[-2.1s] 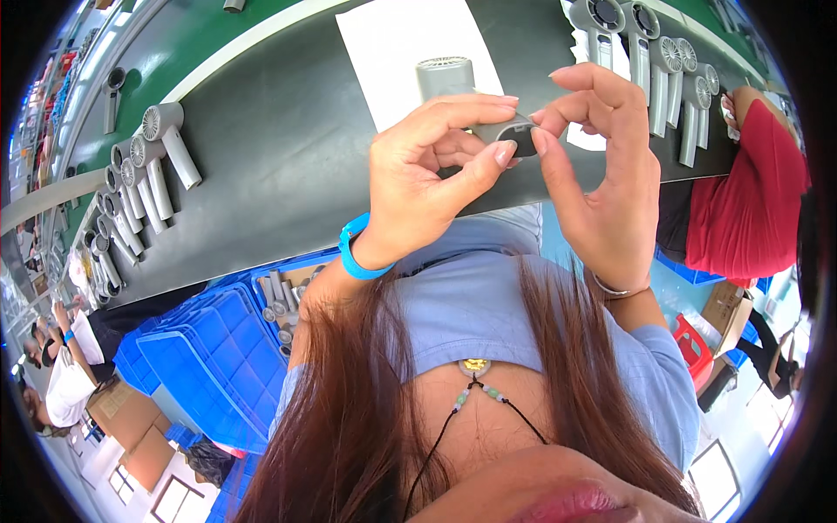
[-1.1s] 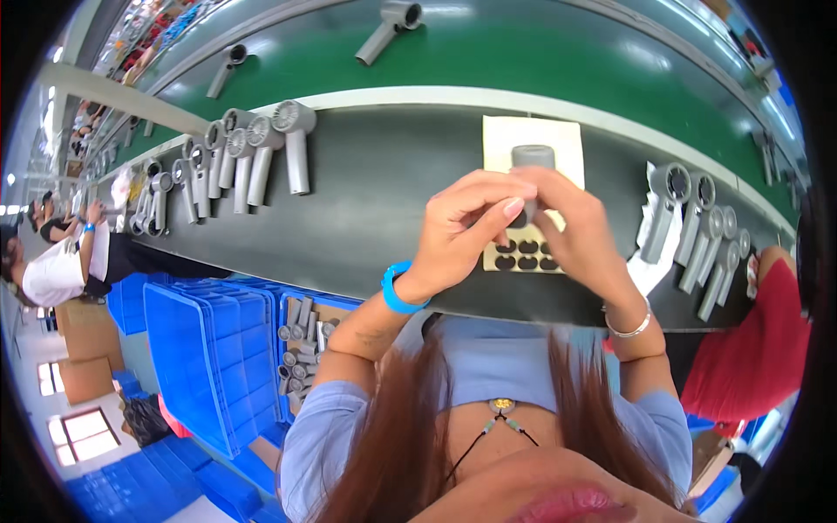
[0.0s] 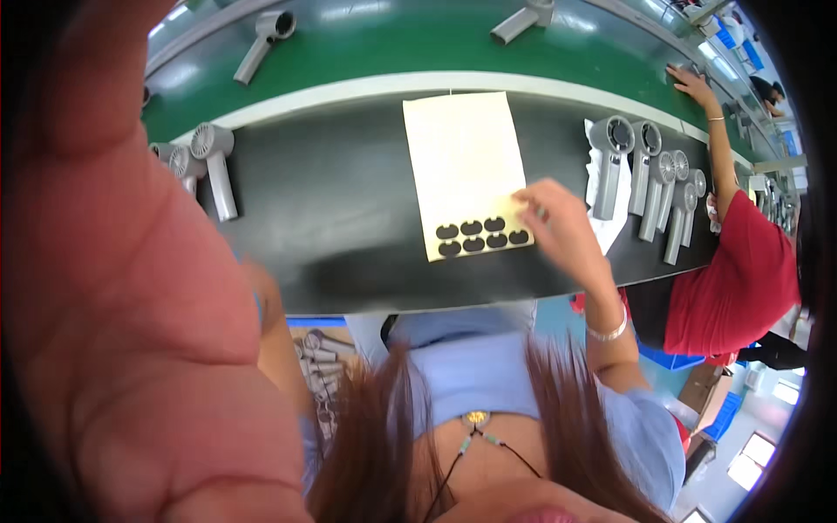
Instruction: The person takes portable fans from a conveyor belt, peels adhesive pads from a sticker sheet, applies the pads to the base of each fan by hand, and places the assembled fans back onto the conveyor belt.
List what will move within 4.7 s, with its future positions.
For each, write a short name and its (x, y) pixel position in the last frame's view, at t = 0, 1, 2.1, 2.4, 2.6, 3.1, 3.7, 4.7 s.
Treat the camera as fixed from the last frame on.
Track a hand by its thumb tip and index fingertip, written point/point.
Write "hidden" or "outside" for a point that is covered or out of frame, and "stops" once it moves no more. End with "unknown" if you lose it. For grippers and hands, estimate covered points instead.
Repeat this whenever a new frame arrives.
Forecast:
gray handheld fan: (609, 161) (609, 161) (459, 173) (436, 182) (445, 193) (463, 198) (466, 201) (470, 204)
black oval adhesive pad: (494, 224) hidden (616, 271) (536, 288) (535, 265) (558, 232) (567, 232) (574, 239)
left hand: (479, 236)/outside (640, 151)/(674, 106) (483, 218)/(461, 148) (455, 223)/(435, 173) (448, 238)/(449, 195) (471, 249)/(475, 205) (473, 252)/(477, 213) (476, 254)/(482, 216)
right hand: (526, 210)/(522, 197) (519, 244)/(523, 237) (536, 238)/(545, 228) (518, 232)/(533, 207) (508, 231)/(530, 205) (511, 235)/(530, 209) (511, 239)/(537, 210) (514, 241)/(539, 214)

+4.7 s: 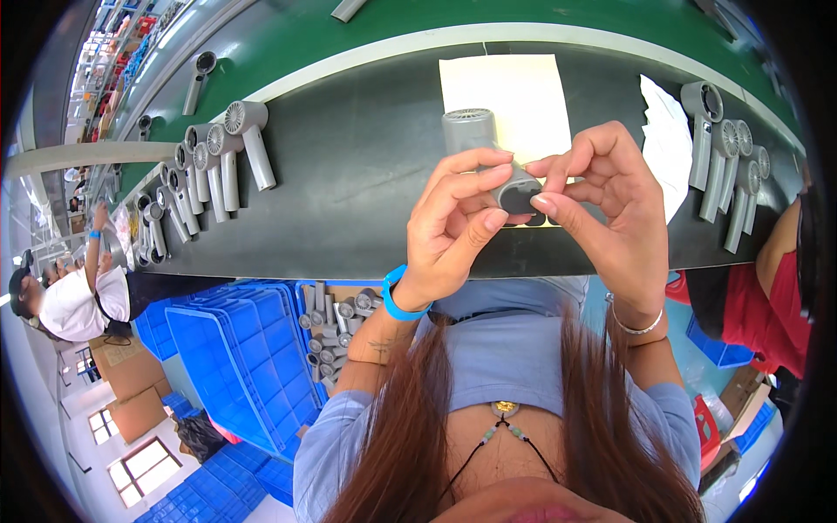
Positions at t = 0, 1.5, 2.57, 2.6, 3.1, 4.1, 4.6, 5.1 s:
gray handheld fan: (488, 156) (486, 153) (279, 29) stops
gray handheld fan: (701, 129) (701, 129) (701, 129) (701, 129) (701, 129) (696, 113) (503, 120) (498, 140)
black oval adhesive pad: (557, 217) (557, 217) (561, 215) (561, 214) hidden hidden (617, 148) (544, 188)
left hand: (500, 213)/(507, 170) (494, 209)/(499, 169) (506, 33)/(511, 3) (522, 62)/(530, 29) unknown
right hand: (544, 199)/(571, 168) (569, 174)/(598, 126) (566, 222)/(570, 212) (567, 221)/(571, 212) (602, 209)/(605, 206) unknown

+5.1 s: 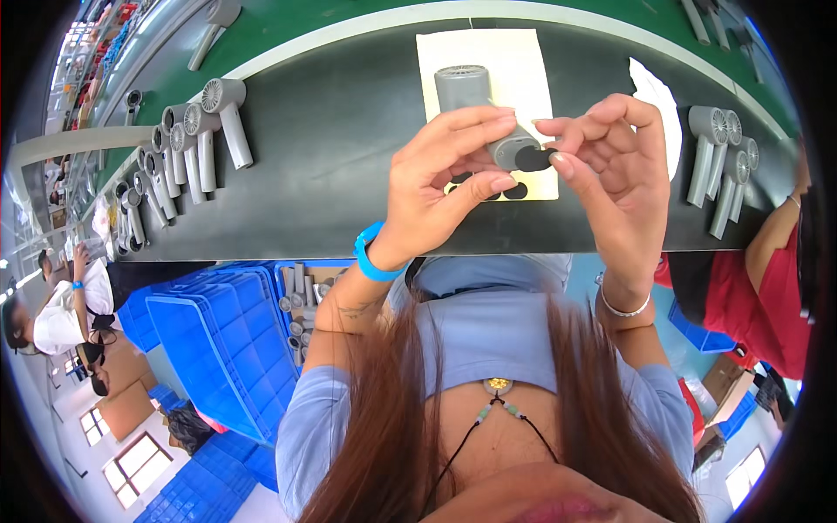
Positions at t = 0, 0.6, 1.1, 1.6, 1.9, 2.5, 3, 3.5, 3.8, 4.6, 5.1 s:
gray handheld fan: (483, 112) (491, 114) (491, 113) (490, 111) (490, 112) (496, 114) (501, 109) (498, 112) (456, 91) outside outside
black oval adhesive pad: (532, 158) (530, 162) (526, 161) (523, 161) (522, 161) (523, 165) (528, 164) (507, 174) (479, 160) hidden hidden
left hand: (506, 177)/(510, 122) (510, 173)/(518, 126) (506, 172)/(514, 125) (506, 172)/(513, 127) (507, 174)/(513, 130) (507, 173)/(516, 137) (512, 172)/(522, 137) (522, 193)/(511, 164) (493, 165)/(476, 143) (481, 193)/(473, 127) (459, 157)/(440, 96)
right hand: (559, 159)/(593, 110) (559, 162)/(587, 118) (554, 162)/(584, 120) (553, 161)/(582, 121) (552, 162)/(581, 122) (554, 170)/(576, 121) (559, 163)/(580, 118) (535, 123)/(486, 110) (482, 102)/(449, 107) outside outside

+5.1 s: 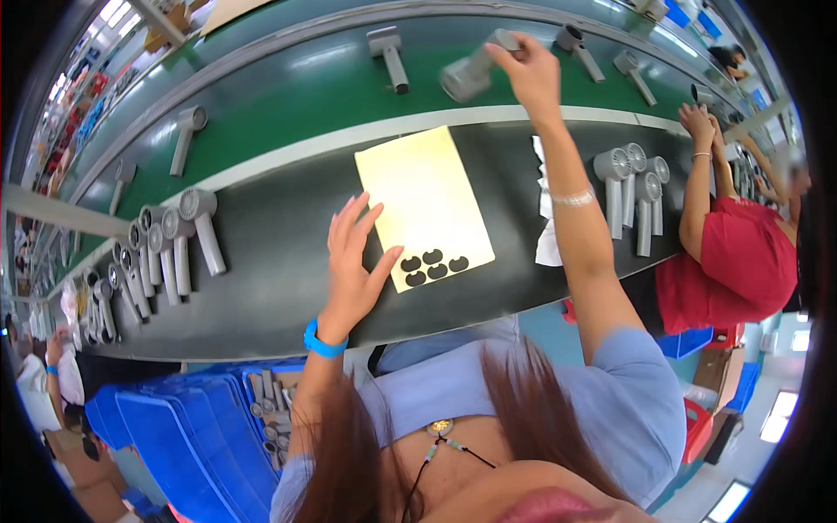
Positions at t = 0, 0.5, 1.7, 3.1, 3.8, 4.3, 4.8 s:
gray handheld fan: (479, 67) (379, 243) (407, 237) (371, 247) (378, 248) stops
black oval adhesive pad: (458, 264) (458, 264) (505, 232) (424, 259) stops
left hand: (401, 252)/(381, 205) (396, 222)/(394, 205) (429, 247)/(425, 202) (412, 276)/(404, 240) (411, 274)/(412, 244) unknown
right hand: (487, 53)/(499, 43) (455, 209)/(447, 187) (513, 233)/(517, 227) (444, 255)/(460, 217) (448, 260)/(459, 222) stops

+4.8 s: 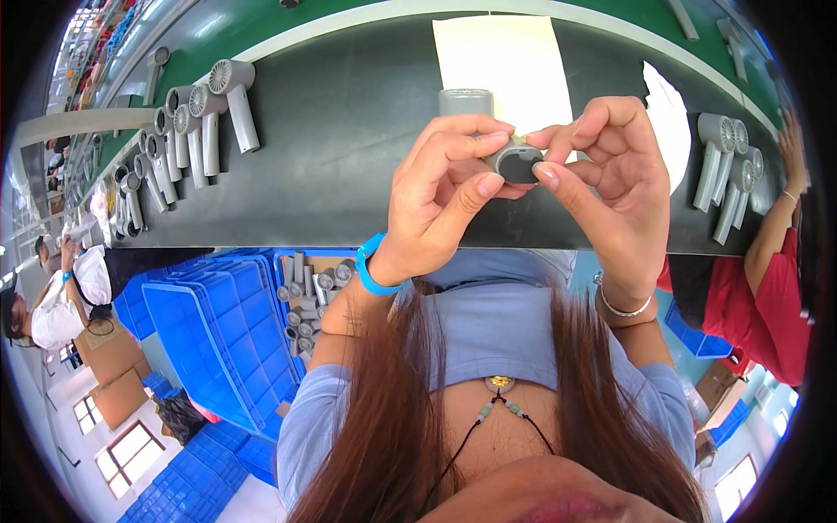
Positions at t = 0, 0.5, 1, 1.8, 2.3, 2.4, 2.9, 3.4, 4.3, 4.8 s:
gray handheld fan: (484, 131) (490, 132) (498, 136) (444, 127) (415, 9) outside outside stops
gray handheld fan: (683, 18) (683, 18) (683, 18) (683, 18) (683, 18) (683, 18) (683, 18) outside (445, 160) (465, 150)
black oval adhesive pad: (519, 169) (520, 170) (528, 173) (470, 153) (450, 76) hidden hidden hidden hidden hidden
right hand: (545, 173)/(575, 130) (545, 173)/(575, 131) (563, 173)/(588, 125) (487, 158)/(446, 114) (472, 38)/(422, 27) outside outside outside (528, 159)/(530, 146) (523, 161)/(526, 151)

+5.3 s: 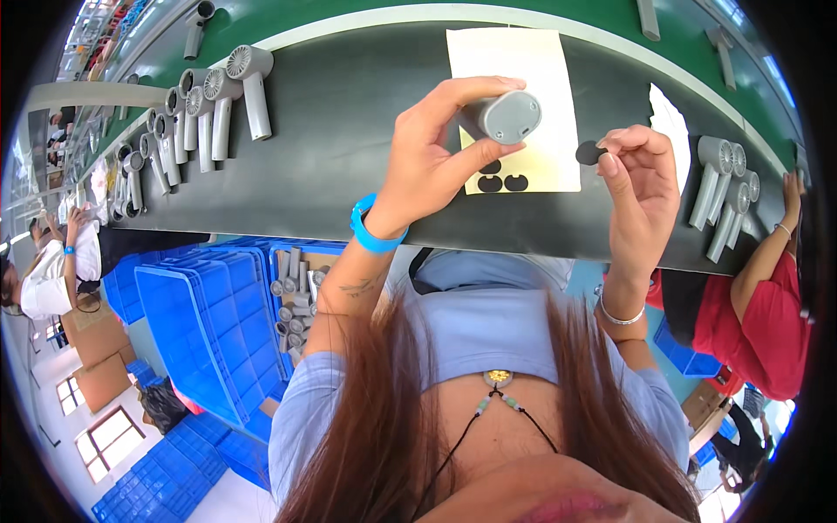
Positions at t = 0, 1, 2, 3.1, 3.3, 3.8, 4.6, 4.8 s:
gray handheld fan: (497, 118) (476, 135) hidden (477, 137) (479, 137) (464, 130) (533, 10) outside
black oval adhesive pad: (590, 153) (513, 167) (510, 174) (511, 172) (514, 176) (497, 171) hidden hidden
left hand: (512, 147)/(504, 87) (489, 177)/(496, 132) unknown
right hand: (603, 159)/(615, 143) (542, 169)/(563, 141) (532, 177)/(556, 148) (534, 179)/(554, 140) (546, 177)/(566, 132) (545, 167)/(570, 116) (541, 27)/(524, 18) outside

